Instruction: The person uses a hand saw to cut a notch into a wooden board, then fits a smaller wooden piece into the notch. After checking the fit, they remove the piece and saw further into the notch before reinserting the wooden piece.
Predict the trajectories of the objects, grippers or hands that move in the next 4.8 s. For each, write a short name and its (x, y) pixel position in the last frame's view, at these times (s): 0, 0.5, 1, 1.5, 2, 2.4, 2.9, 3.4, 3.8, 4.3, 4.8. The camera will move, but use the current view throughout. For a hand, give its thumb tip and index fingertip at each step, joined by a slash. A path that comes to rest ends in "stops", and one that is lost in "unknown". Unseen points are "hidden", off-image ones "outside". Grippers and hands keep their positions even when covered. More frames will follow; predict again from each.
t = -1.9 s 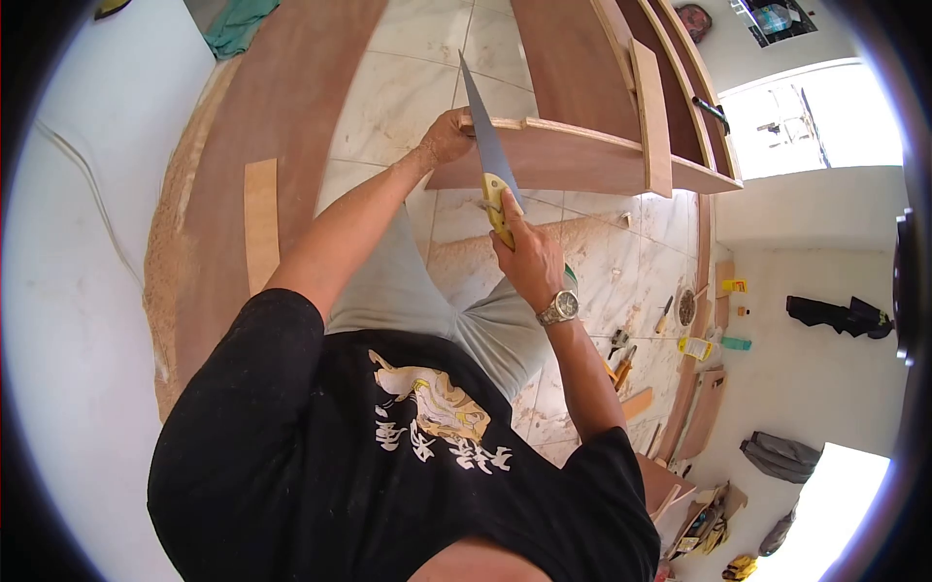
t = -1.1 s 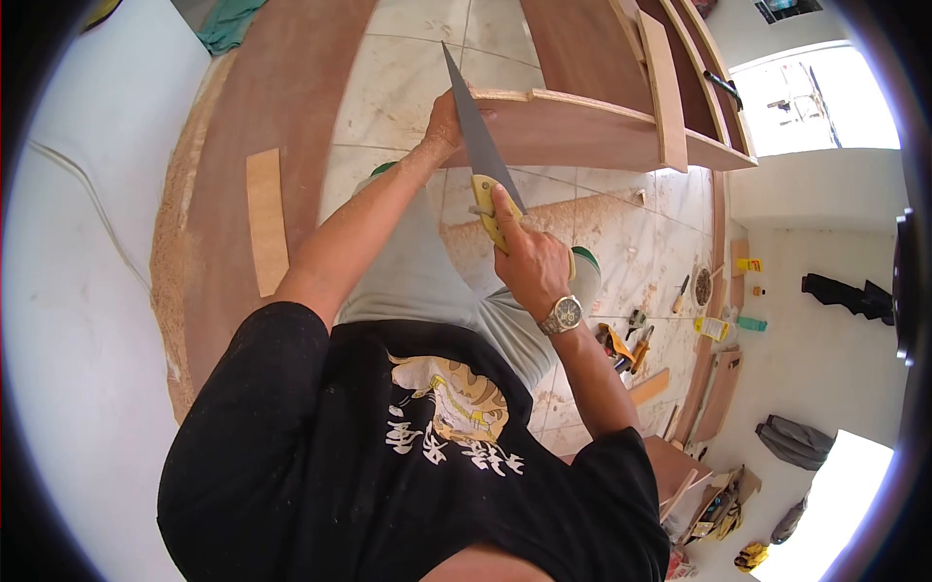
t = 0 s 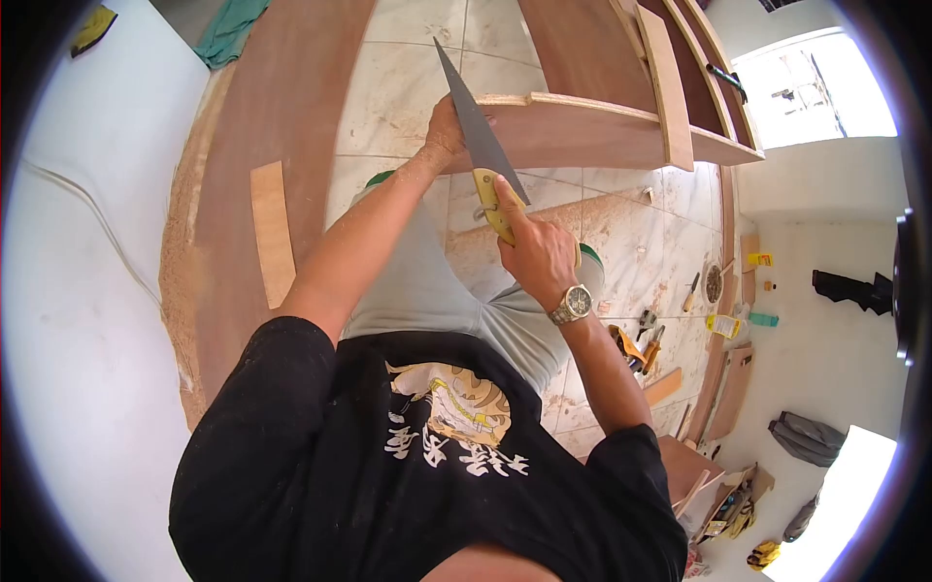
hand saw with yellow handle: (488, 157) (487, 135) (457, 102) (461, 96) (472, 116) (469, 114) (446, 91) (433, 76) (487, 120) (452, 101) (467, 115)
left hand: (486, 119)/(476, 111) (444, 83)/(448, 83) (442, 80)/(453, 82) (434, 78)/(451, 82) (440, 76)/(450, 81) (443, 80)/(449, 83) (436, 87)/(445, 88) (430, 92)/(439, 94) (436, 79)/(451, 81) stops
right hand: (510, 238)/(502, 179) (519, 208)/(503, 152) (501, 164)/(471, 112) (512, 161)/(482, 112) (518, 177)/(485, 125) (515, 179)/(485, 128) (490, 148)/(462, 100) (474, 134)/(448, 86) (526, 193)/(506, 134) (493, 175)/(470, 119) (508, 181)/(482, 128)

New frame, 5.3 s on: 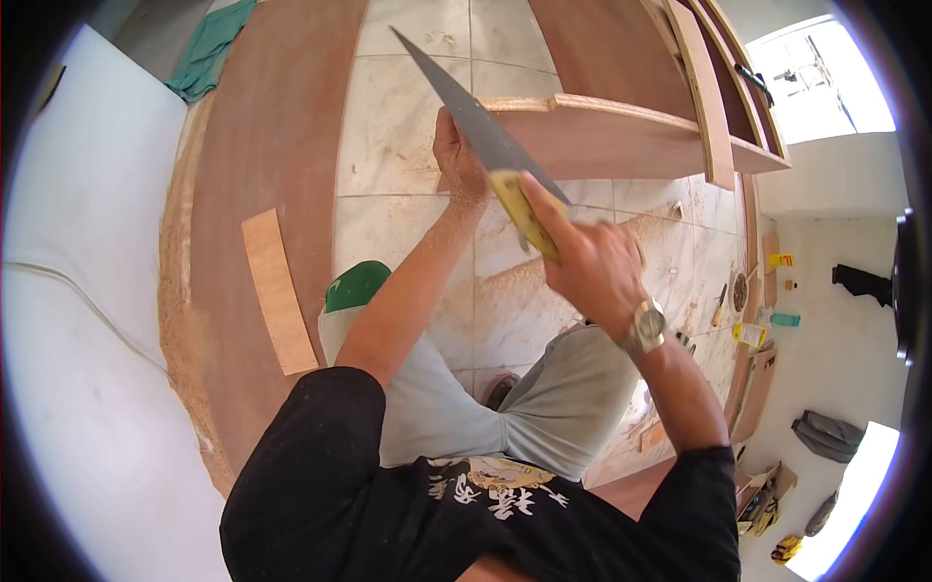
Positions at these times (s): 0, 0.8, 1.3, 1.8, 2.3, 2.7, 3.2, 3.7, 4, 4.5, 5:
hand saw with yellow handle: (502, 157) (503, 165) (493, 147) (525, 184) (502, 161) (496, 135) (487, 137) (520, 160) (458, 99) (451, 85) (479, 103)
left hand: (460, 115)/(476, 117) (455, 111)/(476, 117) (466, 114)/(473, 116) (454, 110)/(477, 112) (452, 112)/(476, 114) (453, 107)/(474, 112) (454, 110)/(476, 114) (456, 107)/(477, 111) (434, 95)/(458, 94) (418, 73)/(445, 74) (409, 75)/(435, 76)
right hand: (560, 245)/(530, 182) (552, 262)/(529, 188) (551, 238)/(519, 170) (576, 272)/(549, 203) (550, 265)/(530, 185) (555, 233)/(525, 161) (550, 221)/(514, 150) (580, 246)/(548, 179) (523, 166)/(481, 105) (531, 156)/(478, 93) (561, 165)/(510, 110)

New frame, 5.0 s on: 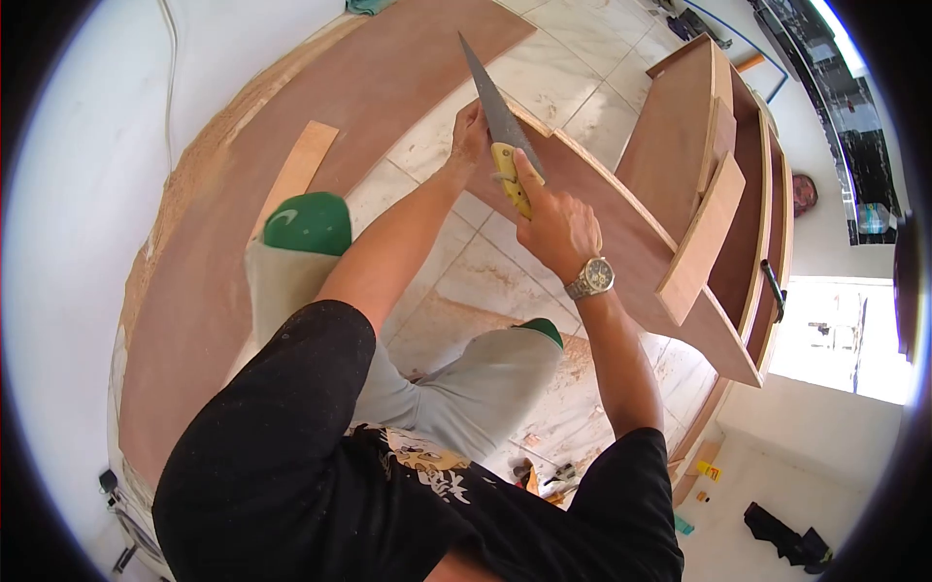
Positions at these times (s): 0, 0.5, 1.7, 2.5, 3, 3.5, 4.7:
hand saw with yellow handle: (505, 135) (509, 150) (506, 134) (520, 162) (520, 162) (509, 137) (493, 103)
left hand: (485, 98)/(503, 113) (485, 96)/(505, 111) (482, 98)/(502, 110) (484, 101)/(490, 101) stops
right hand: (535, 215)/(522, 153) (531, 232)/(522, 169) (530, 215)/(521, 156) (538, 235)/(531, 172) (538, 236)/(529, 175) (537, 223)/(527, 162) (525, 187)/(512, 127)

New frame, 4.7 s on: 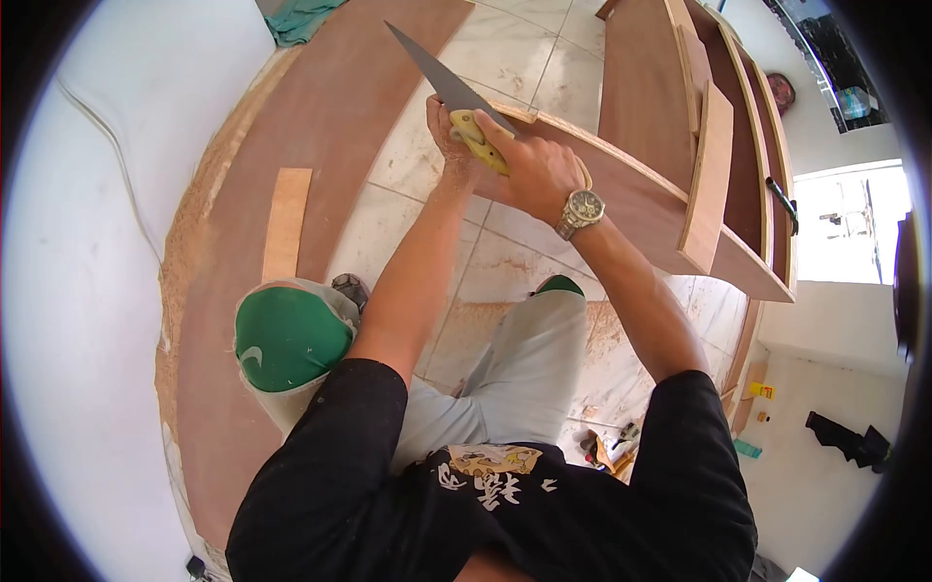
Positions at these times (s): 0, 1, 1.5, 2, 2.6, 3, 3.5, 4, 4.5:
hand saw with yellow handle: (465, 105) (486, 121) (491, 126) (515, 154) (504, 144) (516, 165) (493, 109) (519, 173) (529, 149)
right hand: (524, 184)/(493, 126) (537, 196)/(508, 137) (547, 210)/(516, 146) (552, 218)/(525, 157) (546, 216)/(520, 153) (550, 225)/(526, 168) (541, 196)/(516, 132) (552, 233)/(530, 173) (551, 237)/(544, 171)

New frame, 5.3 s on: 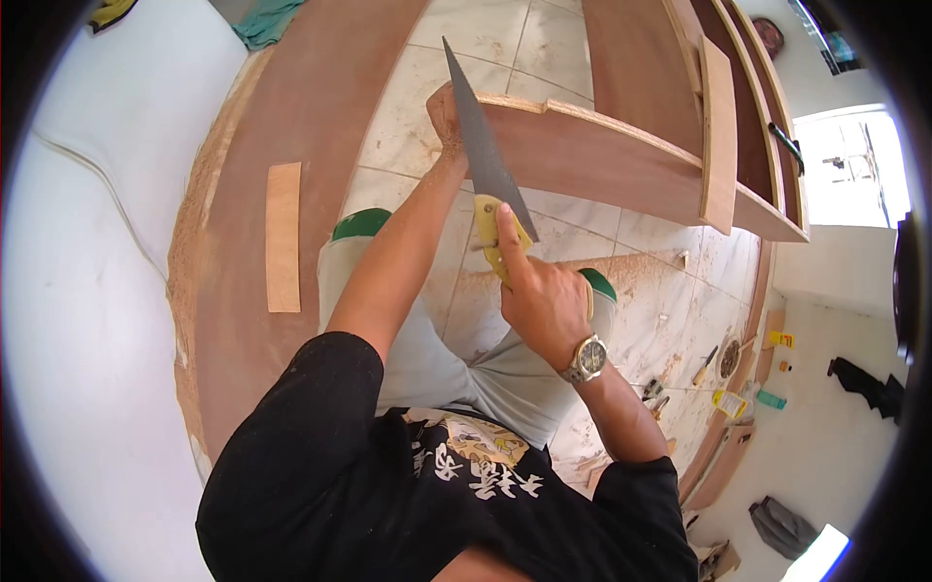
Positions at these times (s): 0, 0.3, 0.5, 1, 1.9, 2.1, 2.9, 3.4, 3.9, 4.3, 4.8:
hand saw with yellow handle: (491, 178) (479, 154) (478, 181) (465, 141) (476, 127) (478, 120) (477, 166) (487, 124) (494, 133) (498, 110) (483, 157)
left hand: (459, 89)/(469, 108) (459, 86)/(467, 109) (466, 87)/(465, 110) (467, 86)/(462, 110) (466, 89)/(465, 111) (463, 88)/(461, 113) (462, 85)/(460, 110) (463, 88)/(454, 109) (471, 89)/(459, 109) (481, 88)/(460, 109) (469, 86)/(459, 106)
right hand: (521, 281)/(511, 211) (496, 269)/(492, 191) (488, 273)/(489, 197) (477, 246)/(477, 168) (490, 226)/(488, 154) (492, 224)/(489, 150) (489, 250)/(489, 177) (502, 222)/(500, 150) (507, 224)/(509, 157) (509, 211)/(512, 132) (496, 247)/(498, 173)

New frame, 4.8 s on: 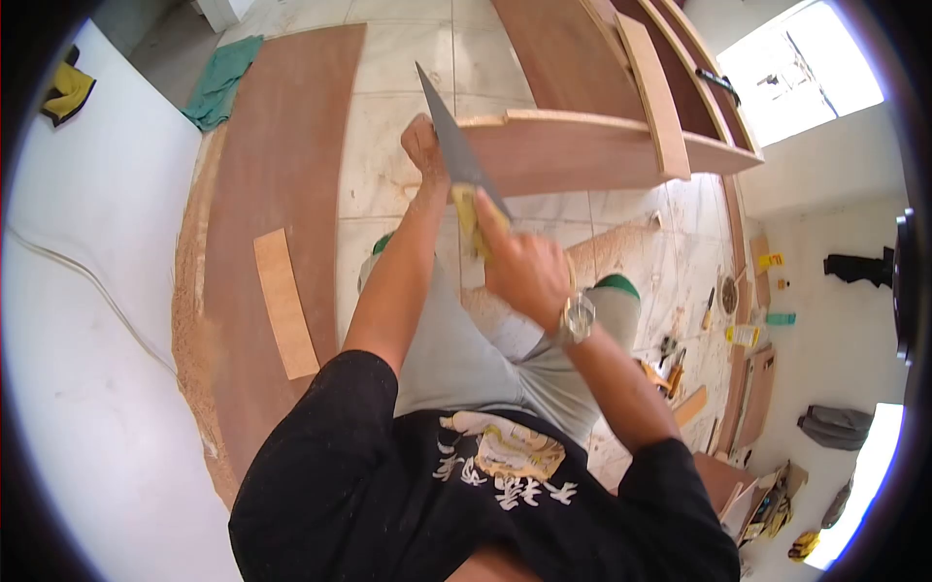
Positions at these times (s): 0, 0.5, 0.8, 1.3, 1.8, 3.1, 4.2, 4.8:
hand saw with yellow handle: (467, 173) (469, 146) (471, 136) (474, 147) (476, 168) (550, 269) (523, 189) (495, 152)
left hand: (432, 117)/(427, 137) (435, 117)/(427, 139) (436, 117)/(429, 139) (439, 114)/(427, 137) (436, 117)/(430, 138) (476, 149)/(462, 127) (480, 146)/(474, 136) (480, 148)/(474, 139)
right hand: (500, 248)/(485, 184) (496, 232)/(485, 168) (499, 221)/(489, 161) (501, 214)/(492, 158) (500, 245)/(489, 184) (566, 322)/(554, 325) (543, 239)/(539, 256) (514, 195)/(512, 210)

